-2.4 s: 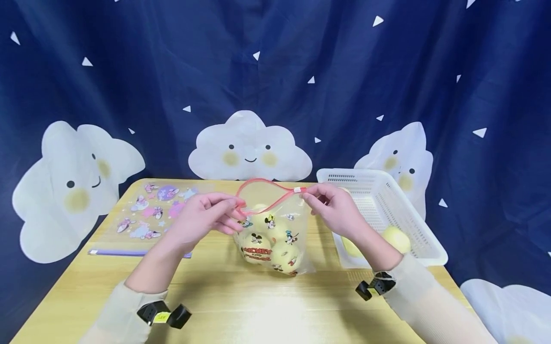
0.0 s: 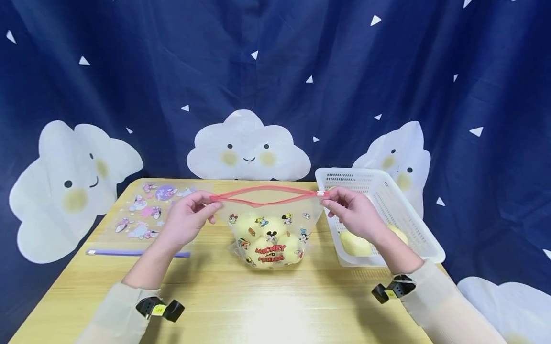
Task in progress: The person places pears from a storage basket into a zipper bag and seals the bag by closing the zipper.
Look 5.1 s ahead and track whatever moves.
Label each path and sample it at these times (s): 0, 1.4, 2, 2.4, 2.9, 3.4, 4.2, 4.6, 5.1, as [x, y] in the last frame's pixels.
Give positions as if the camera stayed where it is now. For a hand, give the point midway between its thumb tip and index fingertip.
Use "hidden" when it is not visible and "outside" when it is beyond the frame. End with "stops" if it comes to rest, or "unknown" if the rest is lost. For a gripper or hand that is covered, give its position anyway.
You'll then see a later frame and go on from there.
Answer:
Mickey Mouse bag of pears with red zipper: [268, 231] [270, 240] [271, 241] [271, 240] [273, 242] [273, 244] [271, 243] stops
left hand: [219, 204] [217, 208] [215, 206] [240, 194] [311, 199] [317, 206] [300, 205] [284, 205] [258, 205]

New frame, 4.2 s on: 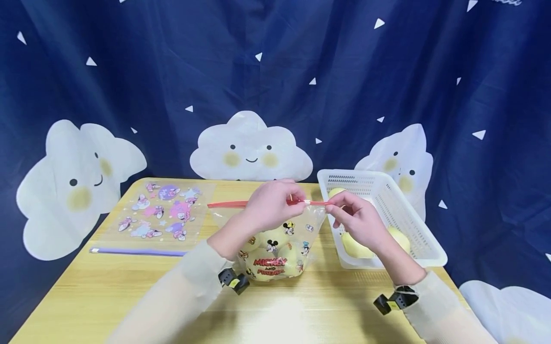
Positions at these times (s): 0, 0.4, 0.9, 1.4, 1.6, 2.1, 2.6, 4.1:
Mickey Mouse bag of pears with red zipper: [273, 243] [271, 240] [270, 240] [269, 240] [268, 240] [269, 240] [271, 237] [273, 178]
left hand: [303, 205] [286, 205] [260, 205] [232, 205] [221, 205] [211, 205] [217, 211] [232, 159]
right hand: [325, 209] [325, 209] [325, 208] [326, 208] [326, 208] [327, 209] [327, 206] [316, 159]

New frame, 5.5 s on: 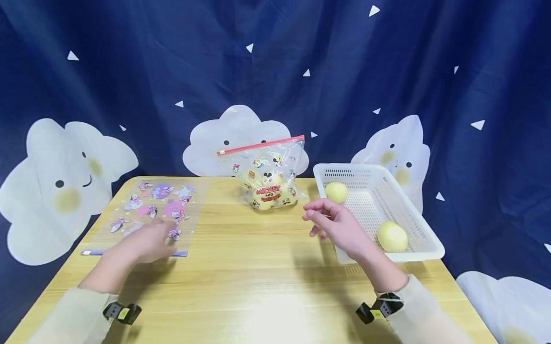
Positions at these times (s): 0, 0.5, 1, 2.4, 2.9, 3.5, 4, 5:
cartoon-print bag with purple zipper: [147, 213] [148, 215] [146, 227] [252, 242] [252, 237] [263, 236] stops
left hand: [173, 237] [154, 253] [169, 253] [270, 193] [262, 198] [242, 199] [249, 196] [255, 189]
right hand: [306, 212] [305, 215] [303, 214] [275, 224] [284, 218] [305, 214] [302, 209] [317, 191]

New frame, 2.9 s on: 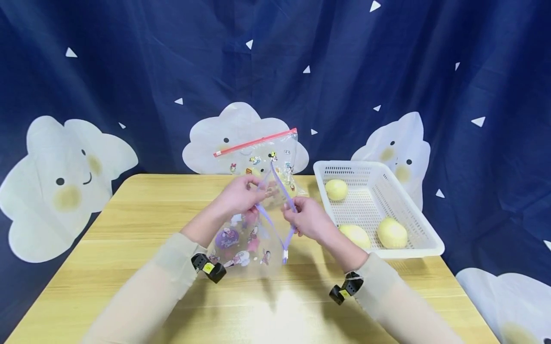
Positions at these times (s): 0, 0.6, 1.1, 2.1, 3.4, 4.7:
cartoon-print bag with purple zipper: [250, 234] [259, 231] stops
yellow pear: [356, 237] [356, 237] [356, 237] [356, 237] [354, 236] [297, 195]
left hand: [262, 195] [241, 196] [249, 193] [254, 187] [256, 190] [261, 187]
right hand: [283, 215] [304, 211] [301, 206] [317, 188] [346, 232] [296, 188]

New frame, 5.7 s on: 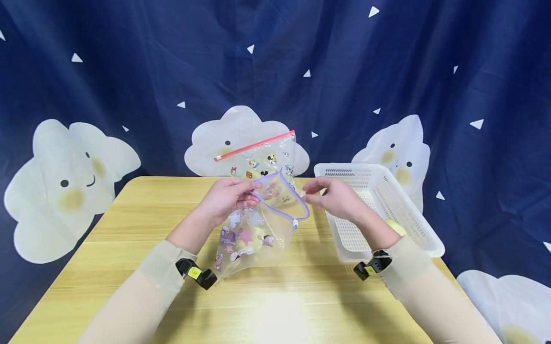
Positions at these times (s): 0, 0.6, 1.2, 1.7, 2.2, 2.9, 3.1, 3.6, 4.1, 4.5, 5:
yellow pear: [249, 238] [247, 240] [249, 241] [248, 240] [248, 240] [249, 239] [249, 239] [248, 240] [248, 240] [243, 249] [242, 249]
yellow pear: [396, 228] [396, 228] [396, 228] [393, 235] [385, 236] [342, 179] [325, 174] [287, 183] [274, 191] [253, 220] [242, 226]
left hand: [256, 187] [248, 186] [239, 185] [238, 186] stops
right hand: [303, 196] [353, 195] [382, 218] [385, 228] [380, 235] [352, 174] [336, 170] [294, 178] [274, 187] [280, 186] [313, 171]

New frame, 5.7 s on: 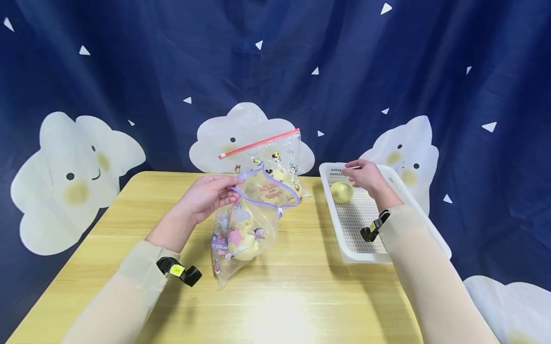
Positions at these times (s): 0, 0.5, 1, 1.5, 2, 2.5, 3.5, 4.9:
yellow pear: [341, 192] [341, 192] [343, 194] [347, 197] [354, 184] [349, 164] [289, 181] [262, 219]
right hand: [343, 169] [340, 183] [342, 194] [347, 197] [355, 181] [352, 160] [293, 180] [292, 193]

